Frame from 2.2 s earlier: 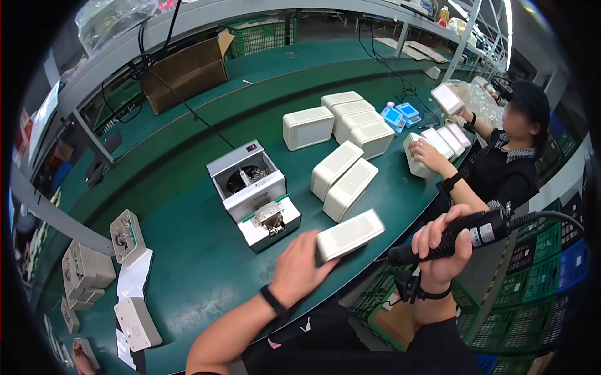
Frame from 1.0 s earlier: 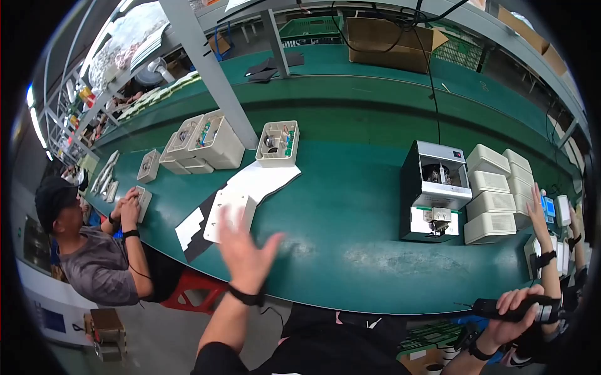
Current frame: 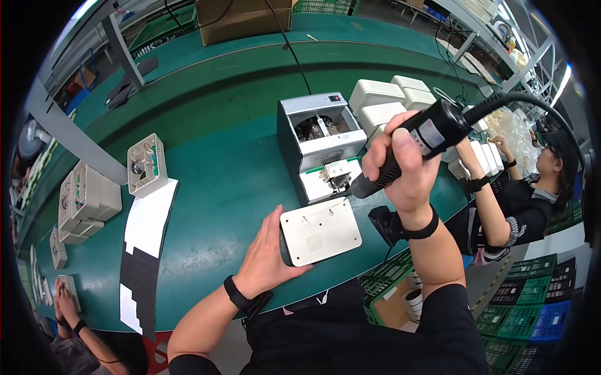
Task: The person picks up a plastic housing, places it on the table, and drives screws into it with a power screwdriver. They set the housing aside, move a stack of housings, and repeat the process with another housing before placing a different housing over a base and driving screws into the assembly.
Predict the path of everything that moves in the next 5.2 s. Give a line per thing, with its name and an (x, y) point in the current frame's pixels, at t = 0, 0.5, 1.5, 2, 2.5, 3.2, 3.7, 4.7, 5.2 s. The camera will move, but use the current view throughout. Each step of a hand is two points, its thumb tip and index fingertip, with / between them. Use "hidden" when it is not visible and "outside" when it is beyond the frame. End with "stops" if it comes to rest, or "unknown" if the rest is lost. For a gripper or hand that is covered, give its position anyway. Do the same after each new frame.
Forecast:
black power screwdriver: (411, 148) (404, 158) (393, 166) (388, 167) (389, 139) (421, 169) (392, 184) (393, 170) (342, 178)
closed cream plastic housing: (320, 232) (322, 232) (322, 233) (331, 230) (341, 226) (340, 228) (339, 229) (339, 228) (331, 235)
right hand: (392, 130)/(386, 125) (386, 149)/(383, 140) (378, 164)/(375, 152) (373, 170)/(368, 156) (385, 126)/(380, 120) (415, 155)/(401, 143) (373, 185)/(372, 169) (387, 162)/(371, 143) (311, 187)/(321, 166)

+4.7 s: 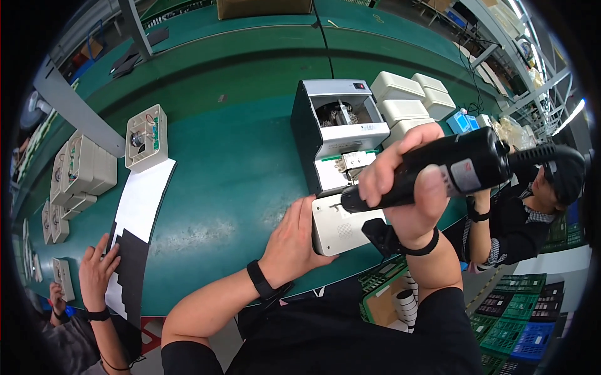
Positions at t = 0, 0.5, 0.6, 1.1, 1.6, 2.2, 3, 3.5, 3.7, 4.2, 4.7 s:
black power screwdriver: (427, 172) (368, 173) (368, 174) (451, 152) (427, 248) (385, 250) (441, 149) (463, 225) (448, 218) (463, 197) (471, 199)
closed cream plastic housing: (347, 223) (339, 230) (339, 229) (349, 221) (346, 218) (346, 218) (349, 222) (348, 220) (347, 220) (345, 223) (319, 249)
left hand: (334, 252)/(317, 197) (335, 252)/(316, 200) (335, 252)/(317, 200) (334, 253)/(316, 198) (332, 250)/(313, 196) (329, 252)/(314, 197) (333, 251)/(315, 198) (329, 253)/(315, 198) (329, 253)/(314, 198) (326, 254)/(310, 198) (295, 278)/(283, 228)
right hand: (425, 163)/(404, 140) (336, 179)/(344, 157) (336, 181)/(344, 157) (454, 133)/(433, 115) (444, 269)/(417, 212) (356, 277)/(365, 224) (456, 135)/(433, 123) (473, 224)/(459, 199) (447, 216)/(438, 196) (487, 192)/(458, 171) (500, 177)/(473, 167)

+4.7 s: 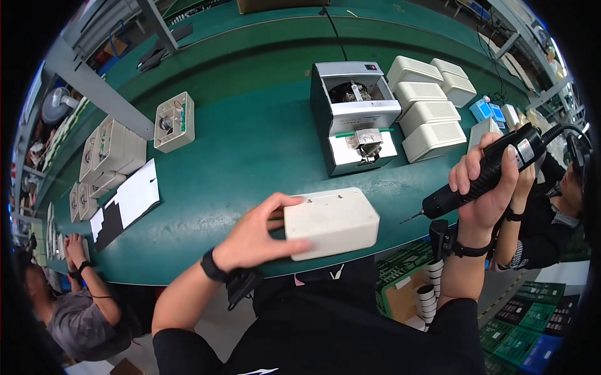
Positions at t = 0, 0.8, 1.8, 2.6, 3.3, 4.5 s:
black power screwdriver: (484, 172) (479, 199) (449, 155) (466, 180) (449, 188) (258, 236)
closed cream plastic housing: (331, 223) (316, 222) (305, 215) (296, 209) (294, 206) (298, 209)
left hand: (305, 250)/(297, 202) (287, 227)/(285, 221) (292, 254)/(276, 207) (297, 232)/(269, 172) (300, 231)/(284, 190) (350, 230)/(348, 201)
right hand: (513, 149)/(483, 139) (512, 182)/(482, 168) (445, 132)/(440, 132) (480, 162)/(466, 145) (469, 177)/(451, 149) (253, 286)/(265, 201)

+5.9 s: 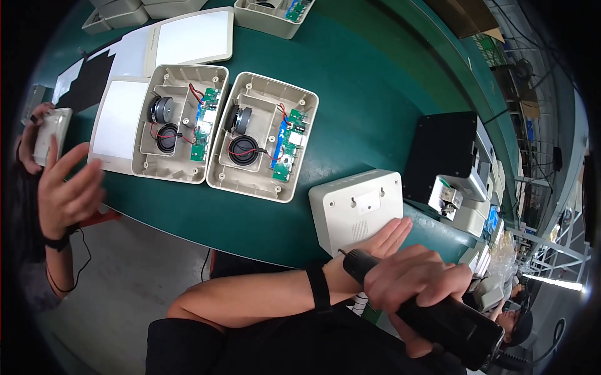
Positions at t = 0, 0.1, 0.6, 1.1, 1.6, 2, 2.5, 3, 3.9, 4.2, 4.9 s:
black power screwdriver: (424, 305) (458, 316) (484, 305) (477, 296) (475, 338) (472, 334) (466, 301) (465, 229) (447, 162) stops
closed cream plastic housing: (359, 210) (362, 209) (385, 211) (392, 184) (431, 264) (468, 247) (463, 240) stops
open housing base with speakers and circuit board: (262, 137) (262, 137) (262, 137) (262, 137) (262, 137) (262, 137) (262, 137) (262, 137) (262, 137) (262, 137) (275, 136)
cream housing cover with white panel: (118, 125) (118, 125) (118, 125) (118, 125) (118, 125) (118, 125) (118, 125) (118, 125) (118, 125) (98, 162) (381, 233)
left hand: (389, 259)/(404, 231) (390, 259)/(406, 232) (343, 236)/(363, 184) (363, 200)/(352, 154) (396, 265)/(422, 241) (442, 245)/(462, 228) (389, 251)/(413, 229) (156, 154)/(130, 132) (134, 170)/(106, 135) (104, 268)/(85, 165) (278, 202)/(281, 185)
right hand: (388, 358)/(426, 303) (446, 374)/(484, 308) (499, 323)/(502, 286) (490, 301)/(484, 273) (479, 349)/(480, 325) (476, 340)/(476, 321) (480, 305)/(479, 288) (473, 217)/(473, 204) (419, 195)/(460, 177) (378, 244)/(419, 203) (418, 242)/(410, 218)

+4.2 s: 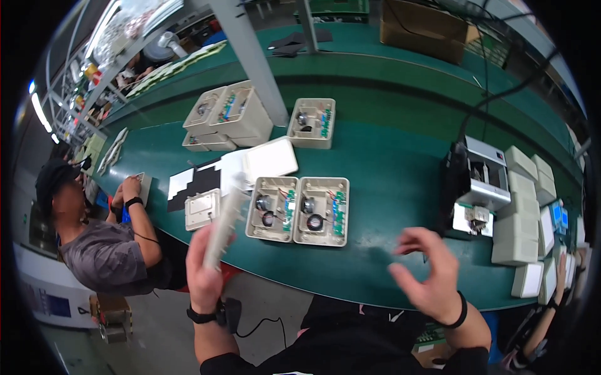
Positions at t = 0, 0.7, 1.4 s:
open housing base with speakers and circuit board: (322, 212) (324, 212) (365, 240)
cream housing cover with white panel: (225, 225) (424, 265) (414, 287)
left hand: (223, 271)/(217, 226) (339, 256)/(336, 242) (375, 331)/(376, 305)
right hand: (402, 266)/(416, 225) (448, 261)/(443, 246) (436, 290)/(430, 269)

